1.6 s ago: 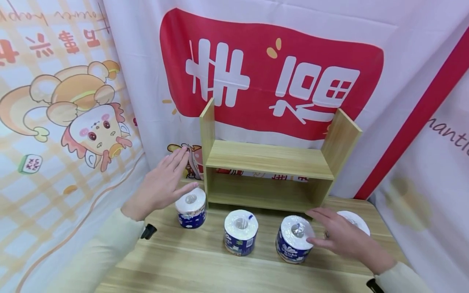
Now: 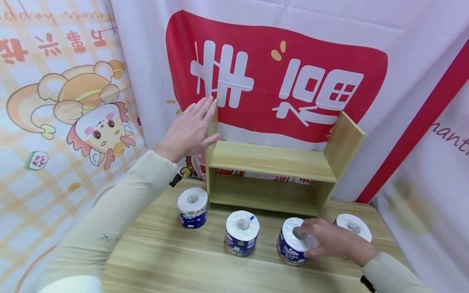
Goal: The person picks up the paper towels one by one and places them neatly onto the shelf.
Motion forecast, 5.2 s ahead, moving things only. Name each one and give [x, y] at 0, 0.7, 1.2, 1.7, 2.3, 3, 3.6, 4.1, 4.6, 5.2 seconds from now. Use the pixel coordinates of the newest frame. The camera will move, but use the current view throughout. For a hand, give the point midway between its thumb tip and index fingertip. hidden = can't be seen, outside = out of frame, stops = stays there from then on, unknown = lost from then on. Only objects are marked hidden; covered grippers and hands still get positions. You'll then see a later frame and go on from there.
blue-wrapped paper roll: [295, 242] [295, 242] [295, 242] [295, 242] [296, 242] [295, 243] [293, 243] [290, 240] [294, 233] [289, 220]
right hand: [295, 243] [294, 246] [293, 248] [294, 247] [295, 248] [296, 247] [296, 246] [293, 243] [296, 236] [289, 222]

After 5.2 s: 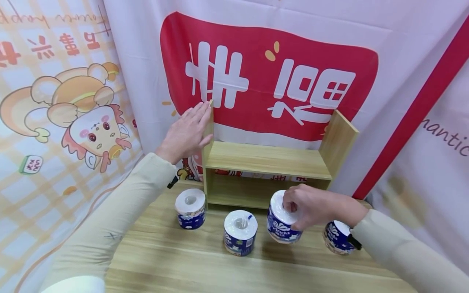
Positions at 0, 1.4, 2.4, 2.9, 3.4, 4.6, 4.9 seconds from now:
blue-wrapped paper roll: [287, 217] [266, 175] [246, 157] [239, 150] [237, 146] [232, 150] [232, 149]
right hand: [286, 220] [265, 178] [244, 159] [237, 152] [235, 147] [228, 146] [228, 145]

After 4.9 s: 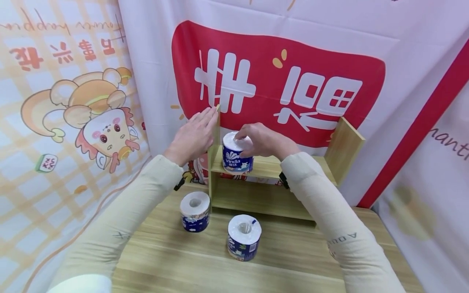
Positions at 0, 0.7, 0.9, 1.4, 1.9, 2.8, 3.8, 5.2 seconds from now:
right hand: [234, 149] [253, 151] [265, 156] [295, 166] [311, 181] [331, 217] [345, 240] [345, 243]

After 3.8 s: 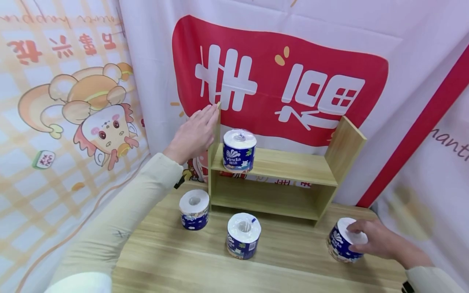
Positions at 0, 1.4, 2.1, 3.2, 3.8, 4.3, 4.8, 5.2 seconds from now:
blue-wrapped paper roll: [347, 240] [348, 241] [348, 241] [342, 241] [339, 241] [334, 236] [334, 228] [332, 217]
right hand: [344, 239] [344, 242] [343, 242] [338, 239] [336, 238] [332, 234] [331, 224] [328, 213]

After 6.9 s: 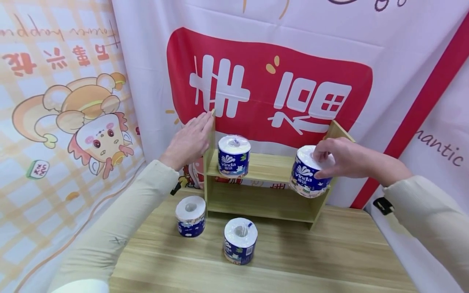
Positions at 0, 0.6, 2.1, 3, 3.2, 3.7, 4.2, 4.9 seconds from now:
blue-wrapped paper roll: [311, 172] [308, 161] [303, 162] stops
right hand: [311, 169] [305, 157] [297, 158] [298, 159] [298, 159] [303, 150] [315, 140] unknown

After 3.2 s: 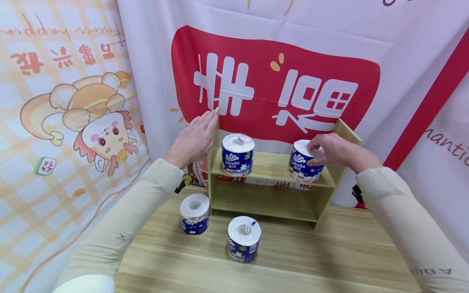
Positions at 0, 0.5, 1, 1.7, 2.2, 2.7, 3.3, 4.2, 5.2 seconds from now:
right hand: [303, 158] [308, 149] [320, 139] unknown

